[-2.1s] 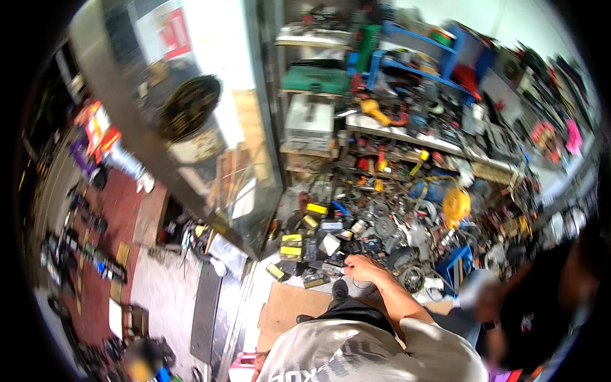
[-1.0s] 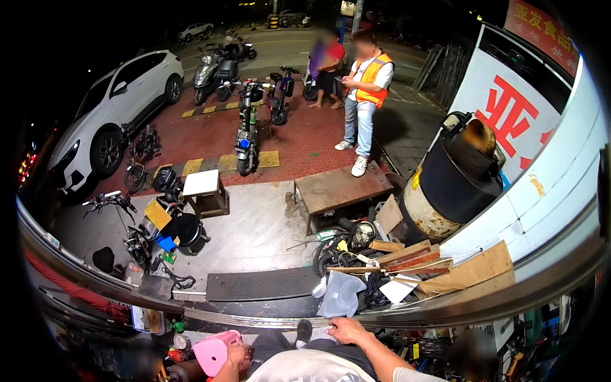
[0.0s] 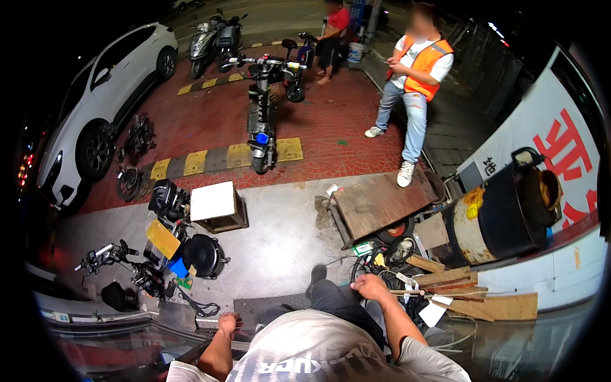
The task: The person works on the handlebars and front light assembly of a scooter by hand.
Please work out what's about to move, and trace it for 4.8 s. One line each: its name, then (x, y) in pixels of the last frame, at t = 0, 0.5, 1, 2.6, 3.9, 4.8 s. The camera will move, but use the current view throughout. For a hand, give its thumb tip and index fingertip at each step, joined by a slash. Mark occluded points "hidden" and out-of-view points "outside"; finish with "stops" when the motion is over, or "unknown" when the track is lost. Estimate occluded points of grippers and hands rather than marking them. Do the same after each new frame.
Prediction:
left hand: (236, 316)/(240, 316) (280, 292)/(280, 295) (310, 265)/(311, 269) (315, 285)/(314, 283) (284, 286)/(279, 290) (313, 248)/(309, 254)
right hand: (352, 286)/(358, 285) (343, 205)/(347, 204) (331, 22)/(321, 26) unknown

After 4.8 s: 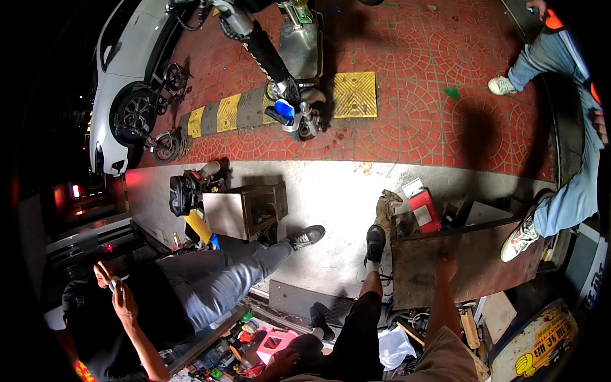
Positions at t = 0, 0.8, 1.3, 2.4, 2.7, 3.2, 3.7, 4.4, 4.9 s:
electric scooter with silver handlebar and blue front light: (282, 62) (282, 62) (282, 62) (282, 62) (279, 27) (260, 18) (245, 17) outside outside
small metal hex key: hidden (297, 260) (282, 192) (213, 67) (201, 43) (189, 73) (199, 46) (199, 37) (196, 32)
left hand: (300, 355)/(297, 352) (270, 288)/(264, 286) (214, 197)/(211, 198) (157, 17)/(159, 12) (179, 8)/(184, 1) (184, 7)/(192, 3) (182, 14)/(189, 16) (177, 14)/(179, 26) outside/(195, 4)
right hand: (440, 258)/(442, 258) (284, 270)/(287, 269) (239, 183)/(241, 186) (183, 24)/(183, 25) (163, 22)/(160, 21) (157, 59)/(152, 61) (170, 31)/(166, 33) (180, 22)/(177, 24) (177, 16)/(173, 18)

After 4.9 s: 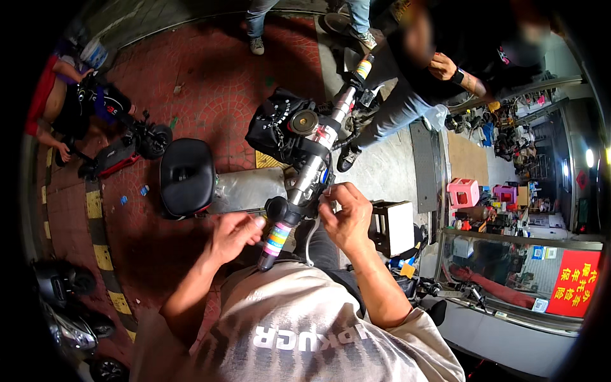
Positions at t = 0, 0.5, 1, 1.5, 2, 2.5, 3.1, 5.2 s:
electric scooter with silver handlebar and blue front light: (289, 170) (289, 170) (289, 170) (289, 170) (295, 167) (301, 174) (299, 175) (294, 177)
small metal hex key: (327, 194) (322, 195) (317, 197) (312, 198) (317, 192) (317, 195) (331, 187) (337, 182)
left hand: (262, 223)/(261, 232) (326, 194)/(322, 190) (326, 199)/(323, 196) (274, 192)/(273, 189) (269, 235)/(282, 242) (281, 233)/(298, 244) (306, 228)/(316, 239) (309, 229)/(317, 237)
right hand: (325, 199)/(331, 199) (322, 203)/(331, 201) (331, 195)/(322, 194) (330, 196)/(319, 191) (323, 183)/(322, 193) (325, 193)/(323, 193) (352, 176)/(342, 178) (337, 176)/(346, 183)

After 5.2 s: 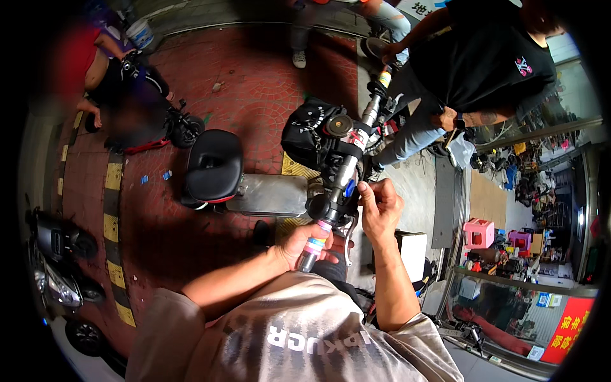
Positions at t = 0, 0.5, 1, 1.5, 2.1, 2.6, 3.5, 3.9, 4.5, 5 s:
small metal hex key: (360, 189) (362, 184) (364, 186) (366, 183) (365, 191) (362, 189) (358, 188) (362, 184) (379, 232) (373, 230)
left hand: (325, 231)/(331, 240) (328, 231)/(330, 239) (332, 231)/(338, 238) (328, 232)/(332, 237) (327, 233)/(345, 234) (326, 231)/(332, 244) (326, 232)/(344, 231) (325, 230)/(341, 237) (325, 227)/(342, 238) (322, 221)/(338, 243)
right hand: (360, 184)/(368, 192) (364, 180)/(380, 193) (371, 182)/(374, 195) (368, 187)/(371, 191) (373, 195)/(372, 192) (372, 194)/(372, 192) (369, 192)/(370, 191) (374, 192)/(375, 188) (382, 232)/(381, 236) (377, 231)/(376, 234)

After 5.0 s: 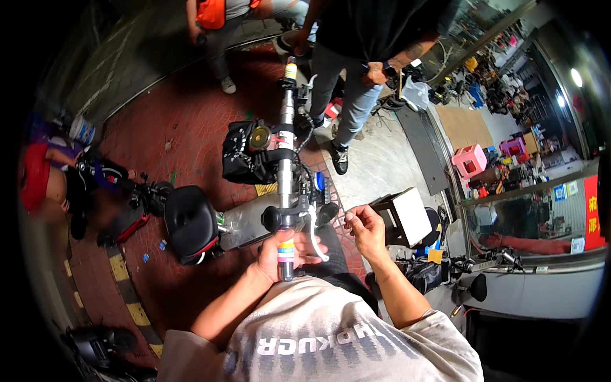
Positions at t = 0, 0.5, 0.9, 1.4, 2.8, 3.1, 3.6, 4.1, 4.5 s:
electric scooter with silver handlebar and blue front light: (267, 186) (270, 180) (269, 182) (271, 180) (285, 153) (284, 150) (271, 161) (259, 167) (270, 173)
left hand: (288, 229)/(315, 242) (287, 229)/(314, 237) (282, 235)/(290, 242) (277, 236)/(267, 238) (333, 180)/(330, 188) (334, 169)/(330, 178) (333, 170)/(326, 174) (333, 181)/(318, 180) (328, 217)/(317, 213)
right hand: (348, 214)/(348, 216) (359, 220)/(357, 220) (340, 225)/(339, 222) (283, 233)/(284, 233) (323, 170)/(322, 169) (320, 161)/(321, 159) (324, 156)/(324, 158) (322, 161)/(320, 163) (314, 189)/(313, 191)

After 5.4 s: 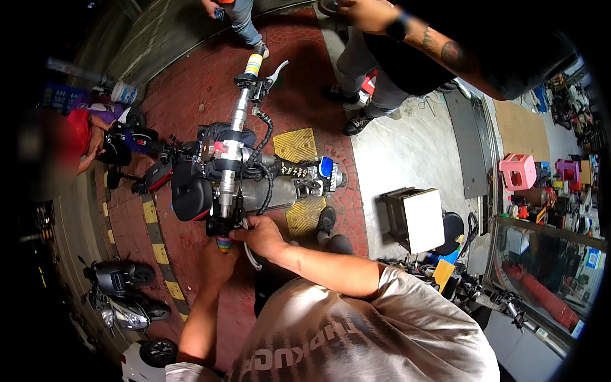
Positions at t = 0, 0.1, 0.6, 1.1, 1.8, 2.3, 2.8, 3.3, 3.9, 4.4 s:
electric scooter with silver handlebar and blue front light: (243, 177) (244, 176) (241, 177) (238, 178) (232, 184) (228, 182) (228, 182) (222, 185) (216, 195) (220, 198)
left hand: (235, 246)/(227, 241) (235, 246)/(226, 240) (230, 241)/(224, 235) (224, 236)/(212, 225) (236, 252)/(204, 228) (241, 256)/(205, 229) (247, 257)/(207, 230) (250, 253)/(211, 228) (243, 246)/(213, 227) (237, 245)/(210, 228)
right hand: (232, 234)/(241, 235) (233, 233)/(241, 235) (232, 229)/(238, 230) (226, 226)/(232, 228) (225, 229)/(232, 231) (229, 226)/(233, 228) (236, 226)/(237, 225) (243, 221)/(244, 223) (259, 217)/(260, 216) (290, 220)/(285, 237)

